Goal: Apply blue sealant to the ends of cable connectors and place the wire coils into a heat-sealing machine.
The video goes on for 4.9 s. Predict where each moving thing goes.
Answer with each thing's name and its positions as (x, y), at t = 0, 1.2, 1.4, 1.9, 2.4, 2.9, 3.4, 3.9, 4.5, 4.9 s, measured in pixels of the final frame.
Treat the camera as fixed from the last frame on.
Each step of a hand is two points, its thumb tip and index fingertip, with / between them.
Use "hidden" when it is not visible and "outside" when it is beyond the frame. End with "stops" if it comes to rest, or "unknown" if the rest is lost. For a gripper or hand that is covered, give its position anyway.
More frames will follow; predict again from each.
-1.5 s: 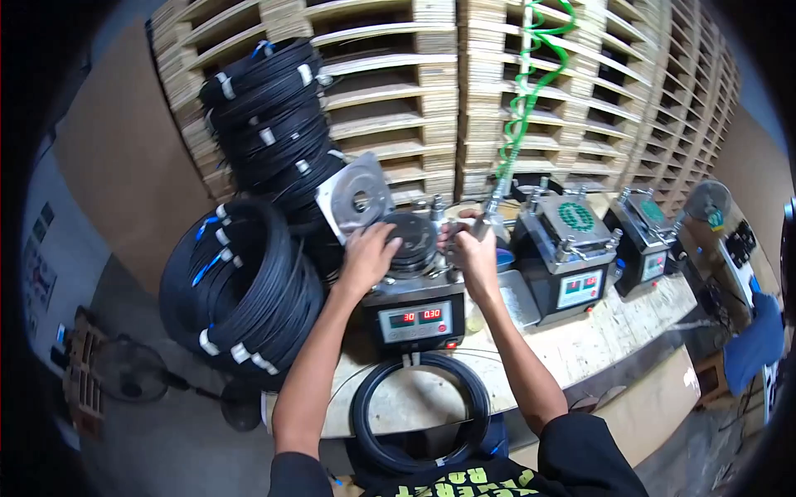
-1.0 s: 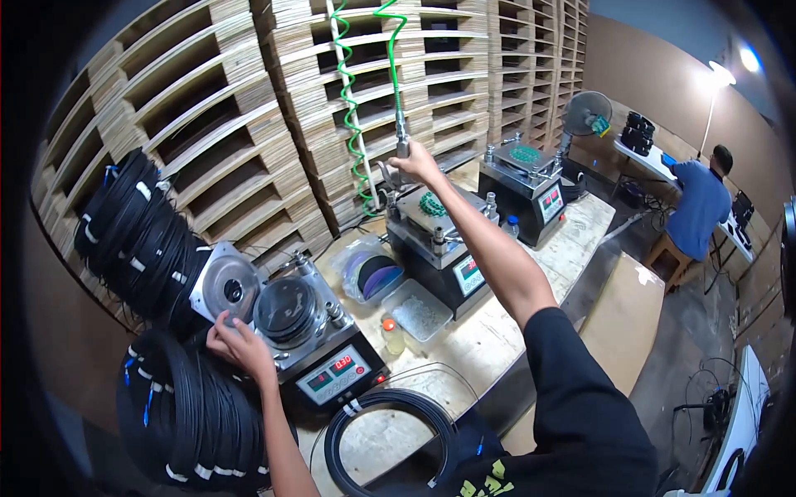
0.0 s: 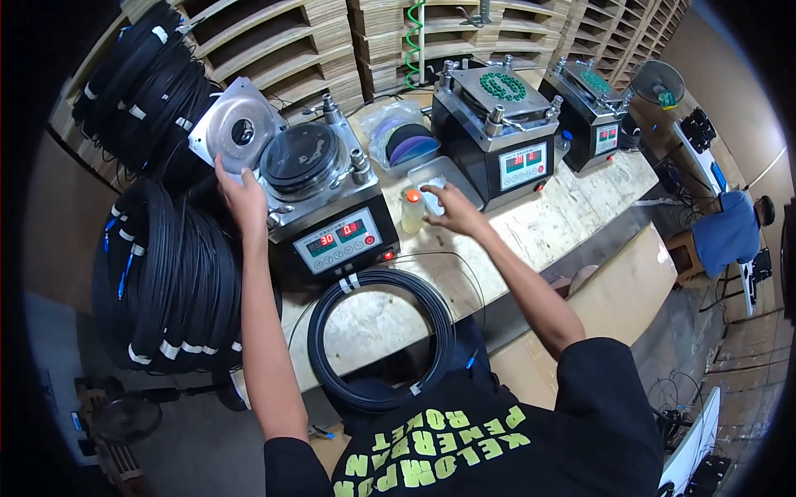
square metal fixture plate with blue ring: (239, 129) (238, 135) (239, 132) (236, 135) (233, 135) (234, 134) (239, 131) (260, 139) (282, 136) (292, 151)
small bottle with orange cap: (412, 210) (281, 158) (279, 134) (308, 139) (404, 182) (409, 205) (406, 211) stops
left hand: (242, 169)/(215, 156) (247, 174)/(216, 161) (251, 172)/(219, 159) (252, 172)/(220, 157) (244, 175)/(214, 160) (242, 174)/(213, 163) (240, 176)/(233, 177) (260, 171)/(253, 166) (249, 167)/(243, 156) (265, 182)/(255, 170)
right hand: (424, 219)/(420, 189) (309, 155)/(289, 140) (305, 129)/(294, 118) (334, 145)/(321, 121) (403, 199)/(408, 166) (402, 224)/(407, 187) (239, 96)/(241, 96) (263, 90)/(277, 86) (320, 112)/(320, 95) (329, 134)/(333, 113)

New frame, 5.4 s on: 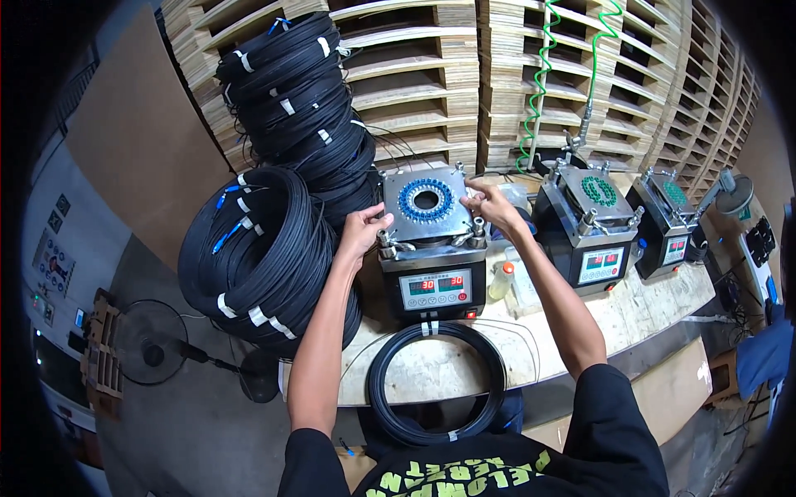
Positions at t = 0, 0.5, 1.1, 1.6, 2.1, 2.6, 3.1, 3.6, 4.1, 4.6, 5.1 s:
black cable coil with blue connectors: (437, 383) (437, 383) (437, 383) (434, 386) (435, 388) (436, 391) (432, 398) (434, 390) (434, 383) (435, 379) (440, 380)
left hand: (392, 217)/(384, 205) (392, 221)/(386, 211) (373, 280)/(377, 270) (357, 366)/(360, 354) (364, 384)/(367, 374) (375, 357)/(381, 362) (356, 318)/(381, 316) (416, 318)/(428, 298) (423, 325)/(436, 303) (437, 326)/(446, 320) (438, 350)/(447, 353)
right hand: (459, 199)/(463, 182) (461, 204)/(464, 190) (509, 261)/(504, 252) (521, 343)/(511, 340) (536, 352)/(518, 342) (519, 347)/(510, 350) (509, 368)/(510, 351) (445, 322)/(441, 332) (439, 342)/(430, 354) (438, 369)/(426, 376) (516, 287)/(511, 279)

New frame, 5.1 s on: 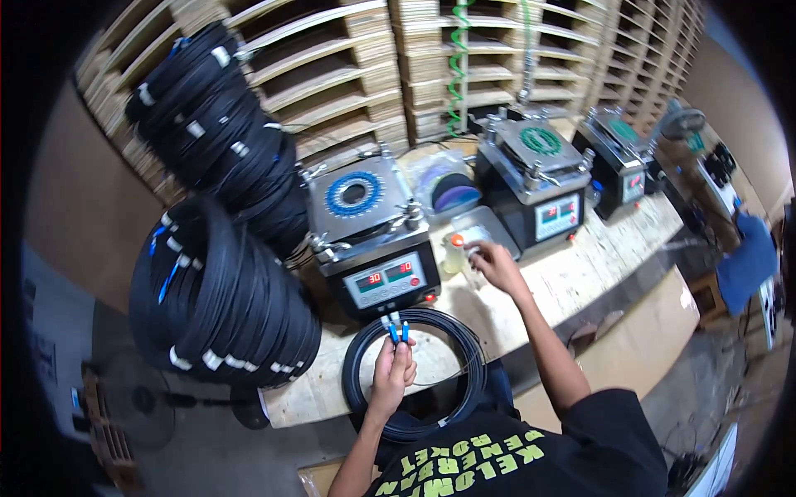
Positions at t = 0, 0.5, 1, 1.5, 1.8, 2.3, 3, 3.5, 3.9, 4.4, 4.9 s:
black cable coil with blue connectors: (414, 374) (423, 372) (423, 371) (422, 373) (414, 371) (397, 375) (397, 374) (415, 370) (429, 368) stops
left hand: (405, 344)/(416, 344) (418, 357)/(426, 359) (412, 351)/(422, 354) (412, 354)/(422, 357) (416, 352)/(427, 354) (421, 353)/(429, 350) (422, 354)/(433, 354) (419, 357)/(428, 360) (406, 353)/(417, 357) stops
right hand: (475, 258)/(468, 250) (482, 268)/(481, 258) (494, 253)/(489, 248) (491, 247)/(485, 242) (463, 276)/(462, 271) (435, 327)/(429, 323) (436, 333)/(428, 326) (489, 248)/(484, 239) (485, 270)/(487, 254) (486, 253)/(487, 249) (491, 257)/(486, 251)

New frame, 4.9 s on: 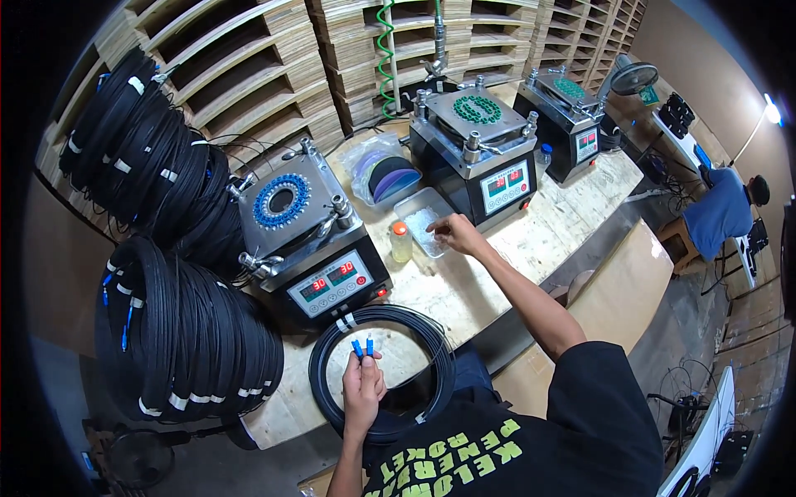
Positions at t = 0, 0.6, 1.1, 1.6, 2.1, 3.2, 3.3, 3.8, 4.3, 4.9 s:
black cable coil with blue connectors: (382, 372) (374, 375) (363, 381) (363, 382) (363, 383) (373, 379) (374, 379) (377, 377) stops
left hand: (366, 358)/(379, 361) (380, 355)/(391, 354) (380, 355)/(388, 352) (379, 354)/(393, 353) (372, 352)/(389, 352) (353, 372)/(363, 356) (356, 382)/(361, 366) (360, 410)/(358, 401) (377, 420)/(373, 409) (379, 430)/(376, 423)
right hand: (437, 238)/(431, 233) (418, 243)/(412, 237) (372, 329)/(366, 323) (374, 333)/(366, 326) (374, 336)/(362, 327) (390, 404)/(391, 398) (398, 399)/(401, 394) (418, 375)/(424, 373) (421, 382)/(426, 379) (444, 392)/(439, 387)

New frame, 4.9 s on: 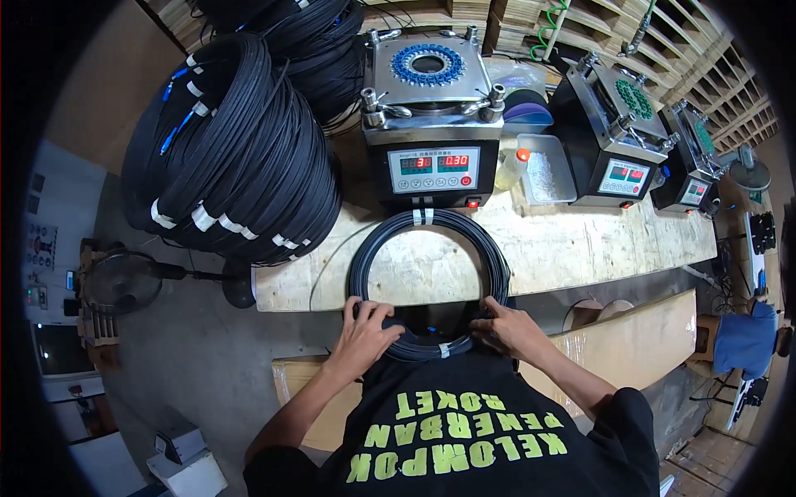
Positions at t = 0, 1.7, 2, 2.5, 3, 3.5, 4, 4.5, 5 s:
black cable coil with blue connectors: (428, 285) (430, 291) (429, 288) (428, 285) (428, 286) (428, 282) (426, 283) (429, 284) (426, 313)
left hand: (397, 341)/(398, 332) (366, 308)/(363, 297) (375, 305)/(371, 293) (382, 320)/(382, 308) (418, 330)/(429, 320) (398, 338)/(400, 335) (406, 357)/(415, 334) (403, 342)/(431, 332) (380, 341)/(377, 301)
right hand: (480, 334)/(476, 326) (478, 322)/(465, 317) (456, 339)/(452, 320) (450, 326)/(452, 316) (451, 322)/(452, 317) (478, 333)/(476, 325) (478, 327)/(474, 322) (481, 335)/(474, 323) (489, 324)/(480, 291)

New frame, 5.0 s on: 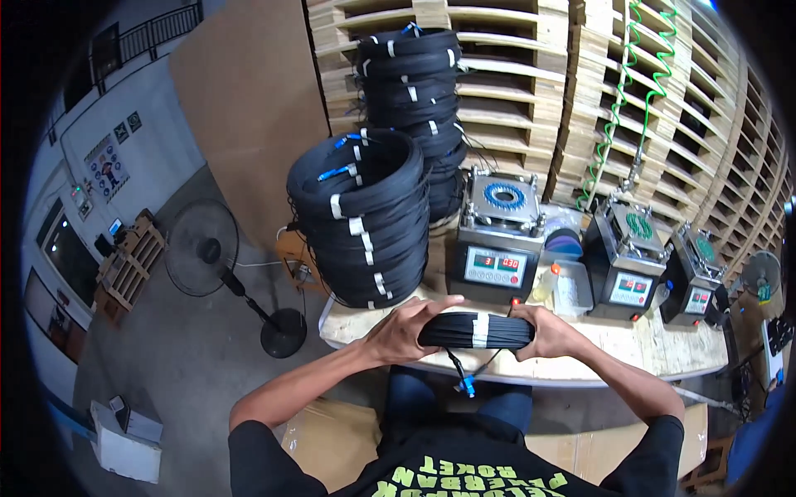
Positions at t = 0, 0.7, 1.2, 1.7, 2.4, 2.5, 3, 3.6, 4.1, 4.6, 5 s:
black cable coil with blue connectors: (476, 332) (345, 110) (359, 158) (361, 181) (358, 176) (363, 173) (364, 171) (363, 174) (361, 172) (364, 170) (353, 154)
left hand: (438, 349)/(456, 298) (304, 45)/(307, 18) (336, 105)/(325, 115) (340, 133)/(333, 138) (330, 144)/(332, 124) (331, 135)/(330, 119) (327, 146)/(330, 128) (323, 159)/(323, 138) (324, 159)/(325, 140) (324, 150)/(327, 131) (382, 115)/(388, 105)
right hand: (516, 355)/(513, 333) (397, 49)/(385, 14) (371, 109)/(372, 99) (370, 131)/(374, 124) (369, 139)/(366, 117) (373, 132)/(371, 112) (377, 133)/(375, 119) (390, 143)/(378, 123) (385, 142)/(377, 122) (382, 135)/(377, 118) (417, 126)/(408, 111)

